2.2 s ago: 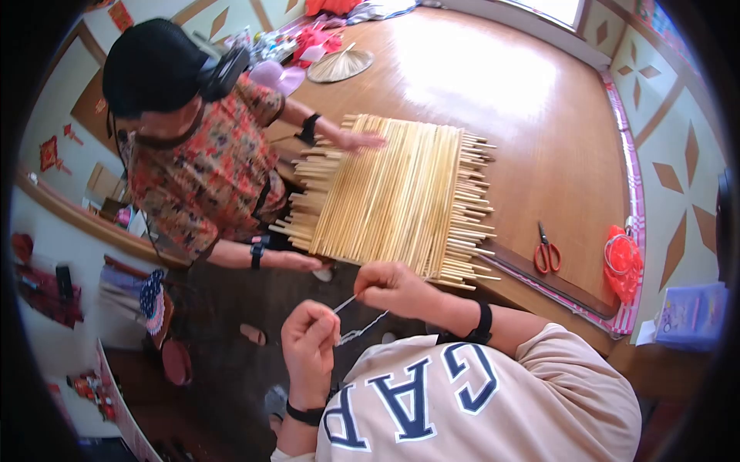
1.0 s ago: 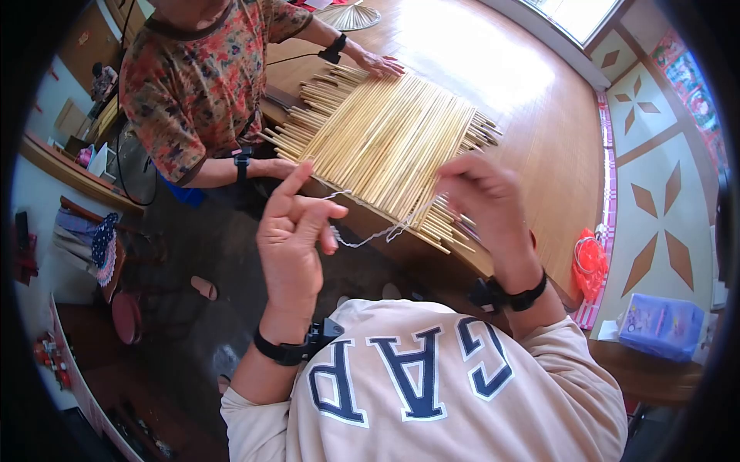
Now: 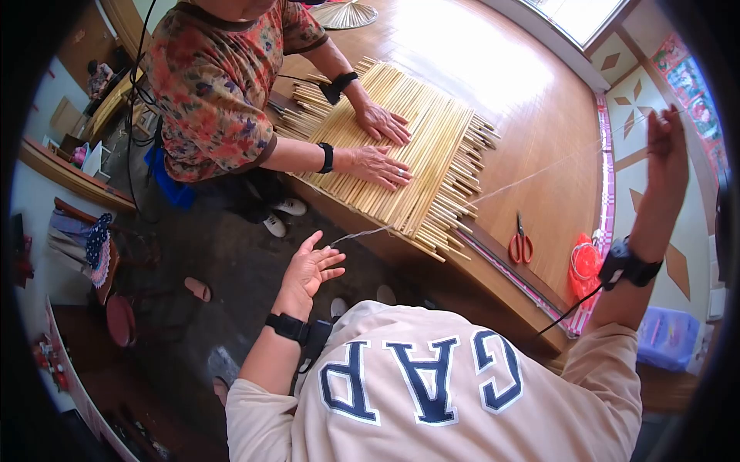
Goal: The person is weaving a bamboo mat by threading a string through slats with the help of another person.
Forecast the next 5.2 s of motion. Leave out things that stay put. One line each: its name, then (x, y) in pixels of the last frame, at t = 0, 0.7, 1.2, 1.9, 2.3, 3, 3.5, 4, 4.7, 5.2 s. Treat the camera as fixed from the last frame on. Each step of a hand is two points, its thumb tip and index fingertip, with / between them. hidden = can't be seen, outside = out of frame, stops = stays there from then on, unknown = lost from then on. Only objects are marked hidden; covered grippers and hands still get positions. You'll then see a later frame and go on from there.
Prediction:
white string with needle: (491, 194) (497, 182) (466, 166) (489, 175) (427, 177) (422, 180) (484, 187) (482, 188) stops
left hand: (329, 245)/(323, 229) (364, 202)/(354, 197) (357, 201)/(349, 193) (347, 201)/(346, 198) (347, 196)/(346, 190) (353, 199)/(350, 197) (344, 193)/(342, 193) (346, 191)/(344, 190) (367, 201)/(352, 196) (364, 202)/(355, 199)
right hand: (667, 118)/(659, 105) (570, 91)/(567, 86) (500, 81)/(498, 80) (448, 140)/(449, 143) (469, 135)/(469, 137) (452, 143)/(451, 146) (401, 147)/(402, 142) stops

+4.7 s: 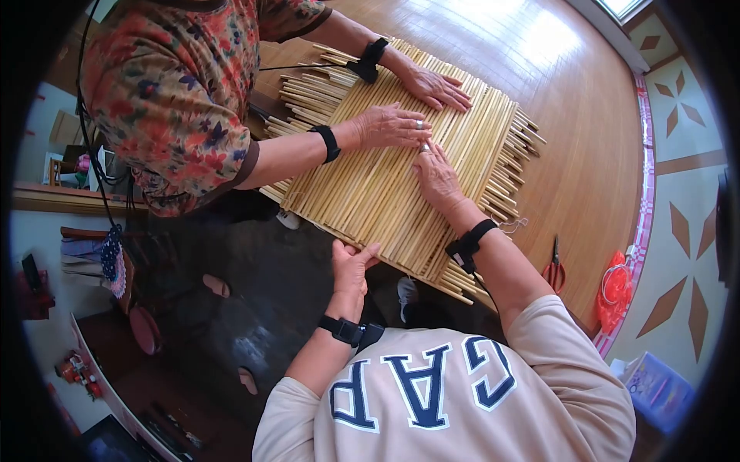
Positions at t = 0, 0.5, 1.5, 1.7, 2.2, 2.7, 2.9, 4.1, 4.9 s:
bamboo slat mat: (399, 162) (403, 165) (405, 152) (412, 149) (405, 158) (407, 165) (407, 167) (404, 175) hidden
white string with needle: (512, 224) (515, 226) (458, 224) (459, 229) (566, 293) (413, 280) (420, 279) (423, 286) (364, 260)
left hand: (376, 240)/(358, 231) (372, 240)/(363, 235) (370, 236)/(362, 227) (371, 235)/(368, 227) (373, 234)/(370, 229) (371, 233)/(366, 225) (374, 237)/(370, 226) (434, 154)/(454, 184) unknown
right hand: (416, 165)/(418, 159) (415, 164)/(417, 157) (389, 255)/(389, 243) (390, 252)/(390, 242) unknown

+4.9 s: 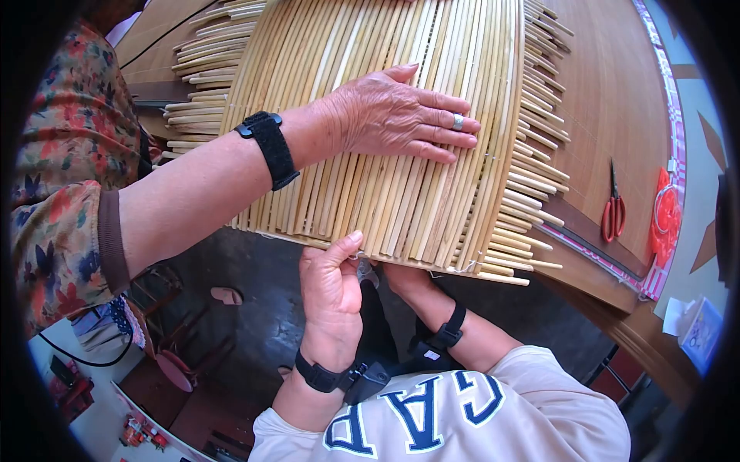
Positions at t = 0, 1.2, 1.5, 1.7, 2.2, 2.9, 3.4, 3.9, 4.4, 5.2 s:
right hand: (374, 230)/(373, 228) (374, 238)/(376, 217) (368, 237)/(372, 216) (356, 246)/(365, 216) (355, 244)/(360, 219) (365, 237)/(366, 220) (364, 235)/(365, 215) (355, 240)/(362, 211) (355, 243)/(363, 215) (374, 232)/(371, 212)

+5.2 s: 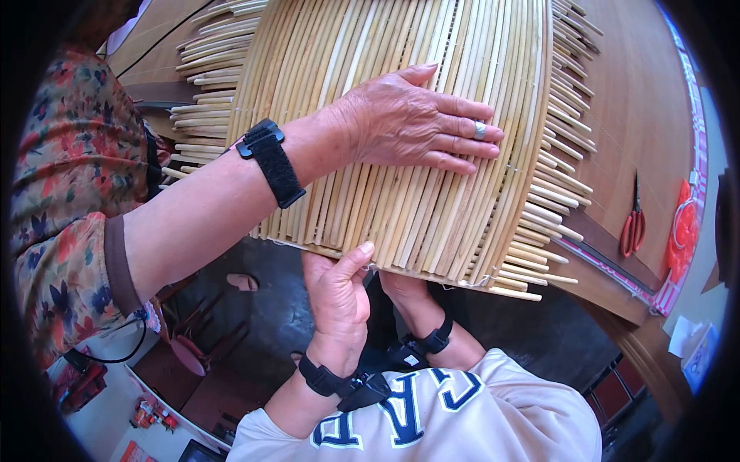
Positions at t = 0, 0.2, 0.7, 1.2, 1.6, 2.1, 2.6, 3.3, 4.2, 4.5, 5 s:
bamboo slat mat: hidden hidden hidden hidden (388, 126) (379, 111) (377, 103) (358, 115) (384, 107) (390, 102) (390, 100)
white string with needle: (371, 268) (372, 268) (367, 266) (371, 267) (371, 267) (448, 279) (380, 246) (401, 254) (370, 265) stops
right hand: (387, 239)/(385, 217) (396, 241)/(388, 217) (371, 242)/(378, 221) (380, 239)/(383, 220) (389, 239)/(388, 215) (419, 303)/(420, 283) (387, 234)/(391, 221) (472, 149)/(462, 156) (377, 267)/(371, 235) (391, 250)/(389, 216) (395, 244)/(397, 216)

